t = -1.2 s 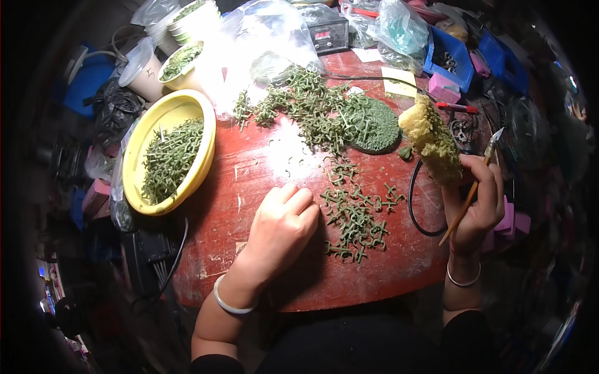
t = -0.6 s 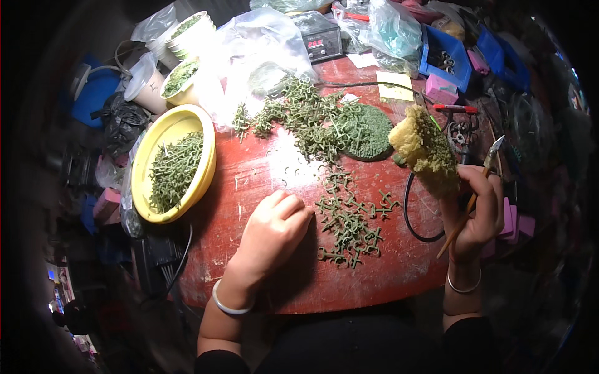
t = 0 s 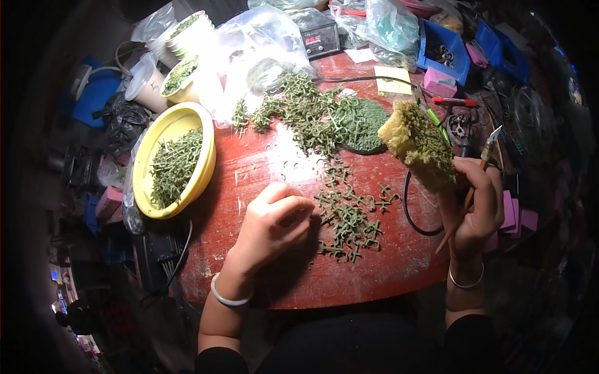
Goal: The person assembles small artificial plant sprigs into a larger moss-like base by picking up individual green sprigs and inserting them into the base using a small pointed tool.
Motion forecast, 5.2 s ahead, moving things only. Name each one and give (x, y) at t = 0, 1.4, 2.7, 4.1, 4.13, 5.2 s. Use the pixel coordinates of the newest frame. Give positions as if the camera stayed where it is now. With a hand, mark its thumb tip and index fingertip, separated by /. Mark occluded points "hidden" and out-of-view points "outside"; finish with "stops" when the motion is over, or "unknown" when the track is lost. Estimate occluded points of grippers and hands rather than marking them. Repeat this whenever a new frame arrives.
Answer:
yellow-green moss mat: (418, 144) (283, 256) (272, 238) stops
wooden-handled craft knife: (471, 190) (316, 275) (333, 208) (335, 250) (333, 250) (320, 256)
small green plastic sprig: hidden (226, 254) (270, 285) (278, 272) (278, 272) (280, 267)
left hand: (307, 217)/(309, 207) (228, 263)/(226, 258) (260, 284)/(263, 277) (279, 283)/(271, 273) stops
right hand: (438, 176)/(459, 161) (318, 281)/(314, 277) (329, 204)/(327, 197) (317, 244)/(314, 237) (315, 246)/(312, 238) (303, 252)/(301, 245)

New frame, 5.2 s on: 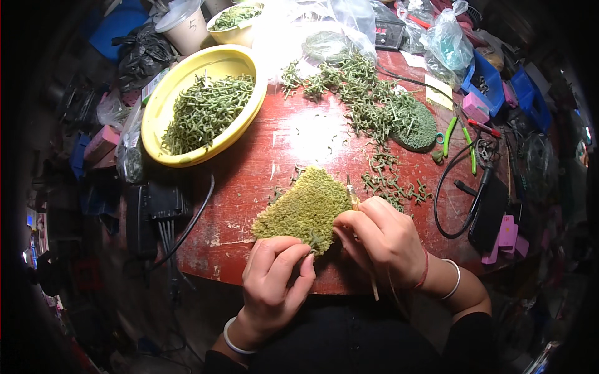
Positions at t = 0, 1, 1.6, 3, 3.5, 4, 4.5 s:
wooden-handled craft knife: (362, 237) (374, 228) (357, 236) (370, 232) (390, 231) (384, 239) (372, 230)
small green plastic sprig: (313, 245) (313, 245) (313, 247) (314, 245) (319, 236) (333, 246) (320, 256)
left hand: (307, 258)/(305, 246) (303, 259)/(304, 247) (307, 260)/(305, 248) (304, 260)/(306, 249) (312, 251)/(316, 239) (324, 260)/(320, 248) (306, 259)/(314, 254)
right hand: (343, 232)/(346, 223) (348, 221)/(355, 212) (345, 231)/(350, 223) (351, 221)/(349, 210) (370, 221)/(368, 208) (362, 229)/(364, 219) (347, 234)/(349, 208)

